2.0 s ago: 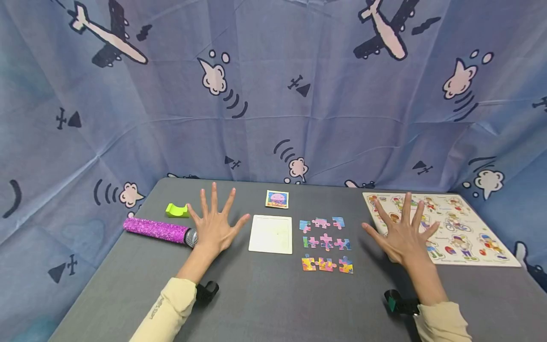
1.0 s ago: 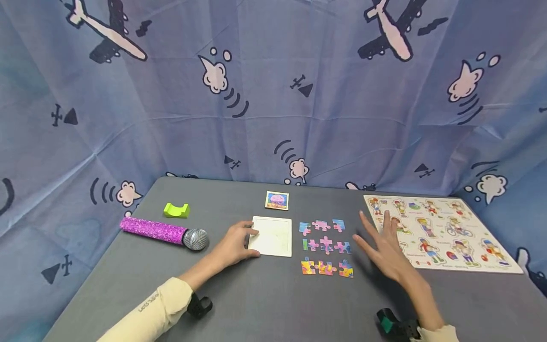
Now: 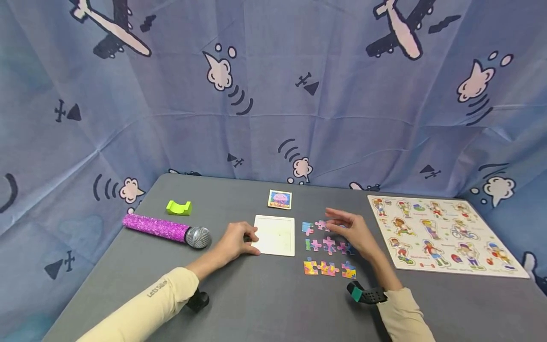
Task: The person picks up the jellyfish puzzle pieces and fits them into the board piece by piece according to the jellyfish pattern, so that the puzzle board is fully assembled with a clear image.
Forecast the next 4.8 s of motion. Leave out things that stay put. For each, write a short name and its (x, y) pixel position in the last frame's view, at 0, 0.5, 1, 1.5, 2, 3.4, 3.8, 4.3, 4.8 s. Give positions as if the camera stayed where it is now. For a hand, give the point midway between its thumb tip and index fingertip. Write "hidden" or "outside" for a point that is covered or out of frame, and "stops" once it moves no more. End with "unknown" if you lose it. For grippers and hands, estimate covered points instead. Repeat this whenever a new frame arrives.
blue corner puzzle piece with pink tab: (308, 228) (308, 228) (307, 227) (304, 225) (294, 224) (267, 225) stops
right hand: (336, 217) (322, 226) (319, 225) (317, 222) (307, 221) (279, 223) (276, 222) (282, 220) (305, 217)

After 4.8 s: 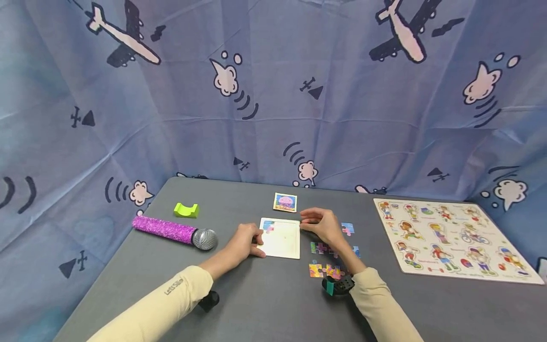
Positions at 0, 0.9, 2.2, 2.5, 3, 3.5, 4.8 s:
pink jellyfish head puzzle piece: (329, 228) (329, 228) (321, 227) (317, 226) (307, 225) (299, 224) (279, 225)
right hand: (310, 220) (343, 228) (336, 225) (332, 224) (321, 223) (314, 223) (293, 224)

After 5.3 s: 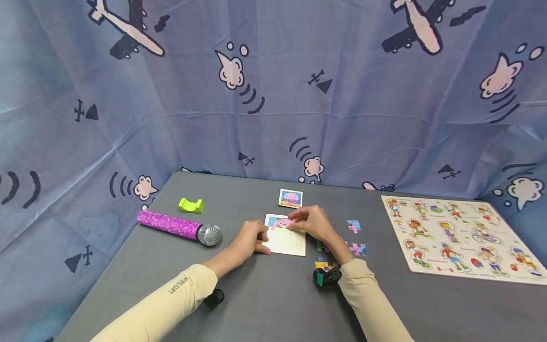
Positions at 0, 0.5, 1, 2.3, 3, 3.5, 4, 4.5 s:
blue corner puzzle piece with pink patch: (354, 226) (354, 226) (354, 226) (354, 226) (354, 226) (354, 226) (351, 227) (337, 225)
right hand: (297, 222) (297, 224) (299, 223) (330, 214) (360, 217) (367, 223) (365, 223) (354, 222)

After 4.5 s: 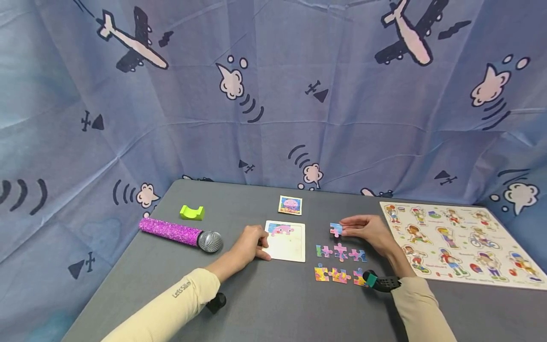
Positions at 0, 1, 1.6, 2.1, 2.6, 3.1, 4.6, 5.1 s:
blue corner puzzle piece with pink patch: (336, 230) (307, 228) (299, 230) stops
green and pink edge puzzle piece: (323, 251) (323, 251) (323, 251) (323, 251) (323, 251) (323, 251) (311, 243) (298, 238)
right hand: (352, 227) (321, 226) (314, 227) (309, 228) (309, 229) (314, 226) (323, 241) (310, 235)

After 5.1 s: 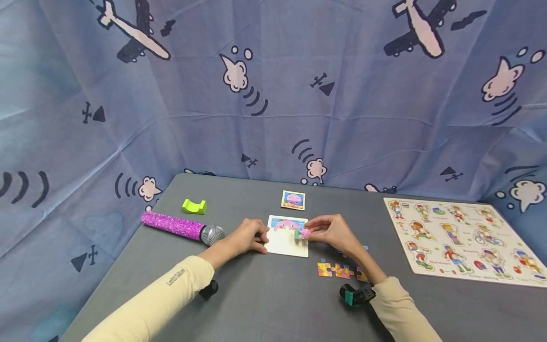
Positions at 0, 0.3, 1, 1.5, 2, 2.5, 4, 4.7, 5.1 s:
green and pink edge puzzle piece: (302, 234) (290, 232) (277, 230) stops
pink cross-shaped puzzle piece: (344, 247) (344, 247) (344, 247) (344, 247) (344, 247) (344, 247) (344, 247) (340, 237) (331, 236)
right hand: (314, 231) (303, 231) (287, 231) (287, 231) (287, 230) (286, 229) (355, 245) (355, 236) (345, 234)

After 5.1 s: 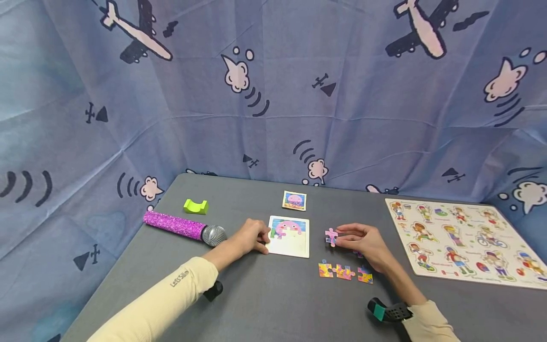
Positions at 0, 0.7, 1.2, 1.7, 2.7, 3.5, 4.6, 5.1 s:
pink cross-shaped puzzle piece: (332, 237) (302, 233) (289, 233) stops
right hand: (346, 235) (317, 231) (303, 230) (301, 233) (300, 234) (299, 233) (341, 232) (372, 243)

